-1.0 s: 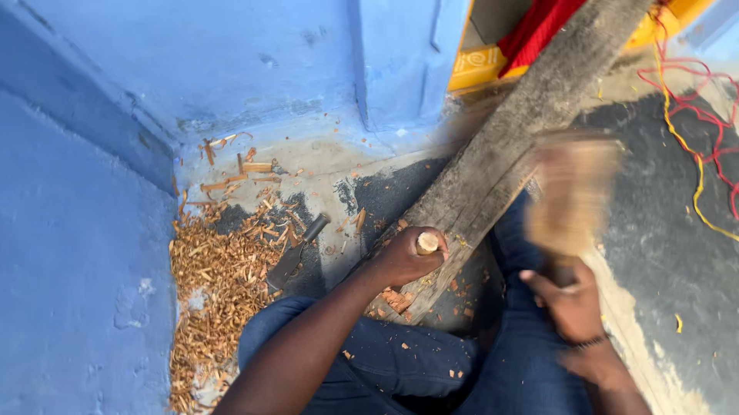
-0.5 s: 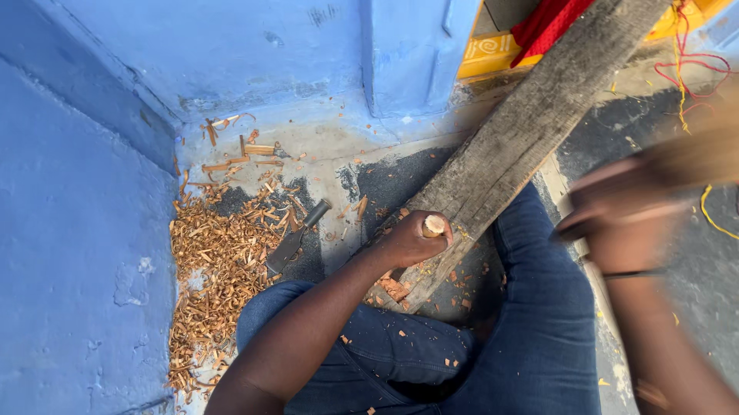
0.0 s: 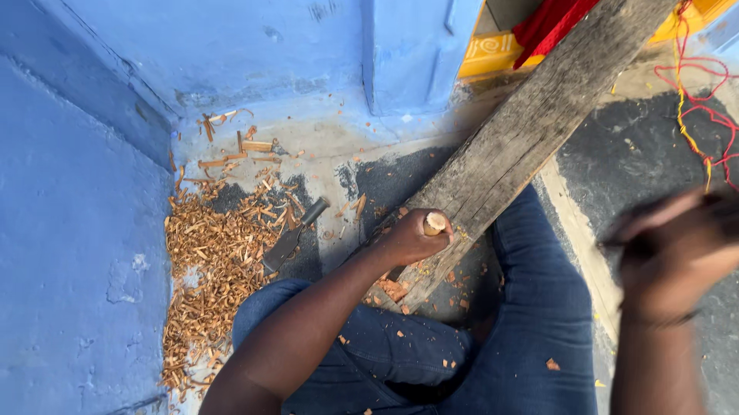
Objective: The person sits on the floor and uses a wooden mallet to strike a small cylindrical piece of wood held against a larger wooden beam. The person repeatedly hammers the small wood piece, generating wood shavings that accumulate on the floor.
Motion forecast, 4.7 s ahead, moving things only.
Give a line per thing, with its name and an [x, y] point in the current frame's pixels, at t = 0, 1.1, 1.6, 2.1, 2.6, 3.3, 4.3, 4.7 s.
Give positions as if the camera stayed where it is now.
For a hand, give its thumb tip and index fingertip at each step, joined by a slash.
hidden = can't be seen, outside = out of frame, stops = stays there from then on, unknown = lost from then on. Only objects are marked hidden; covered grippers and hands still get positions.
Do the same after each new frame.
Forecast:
wooden mallet: [710, 219] hidden [533, 188] [471, 204] [447, 217] [446, 210] [444, 209] [457, 191]
chisel with round wooden handle: [430, 229] [441, 221] [435, 217] [430, 215] [450, 264] [443, 227] [437, 233] [418, 215]
left hand: [450, 239]/[447, 237] [455, 229]/[451, 228] [449, 228]/[447, 225] [442, 226]/[443, 223] [456, 276]/[456, 259] [462, 236]/[467, 230] [468, 241]/[459, 239] [447, 219]/[439, 216]
right hand: [620, 223]/[614, 229] [508, 205]/[517, 184] [520, 257]/[537, 255] [519, 227]/[517, 224] [477, 266]/[485, 250] [476, 264]/[487, 252] [476, 264]/[489, 245] [473, 248]/[488, 237]

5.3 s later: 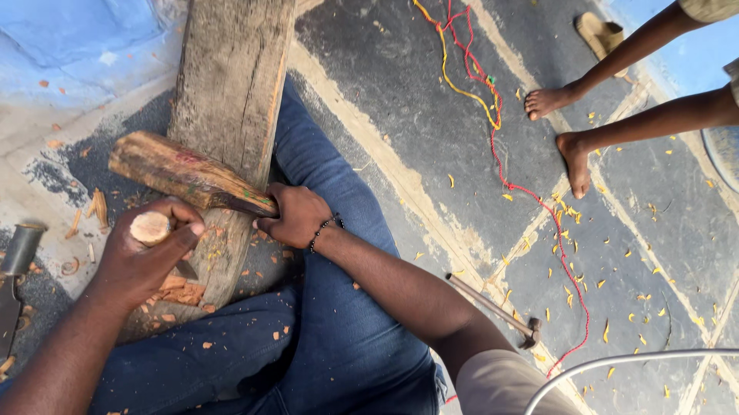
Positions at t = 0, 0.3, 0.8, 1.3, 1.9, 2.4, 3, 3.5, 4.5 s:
wooden mallet: [194, 179] [207, 185] [199, 182] [194, 183] [209, 194] [326, 131] [329, 139] [329, 140] [333, 82]
chisel with round wooden handle: [155, 234] [154, 241] [126, 236] [139, 242] [165, 241] [163, 239] [158, 241] [186, 236] [188, 238]
left hand: [199, 231]/[197, 235] [205, 238]/[204, 238] [187, 233]/[186, 234] [193, 236]/[190, 232] [208, 238]/[205, 238] [202, 238]/[196, 238] [196, 236]/[197, 234] [220, 237]/[207, 242] [221, 239]/[209, 244]
right hand: [257, 226]/[269, 203] [270, 228]/[279, 202] [267, 231]/[272, 205] [264, 233]/[269, 202] [261, 233]/[269, 213] [289, 210]/[293, 204] [285, 216]/[290, 203] [307, 169]/[307, 141] [278, 112]/[278, 111]

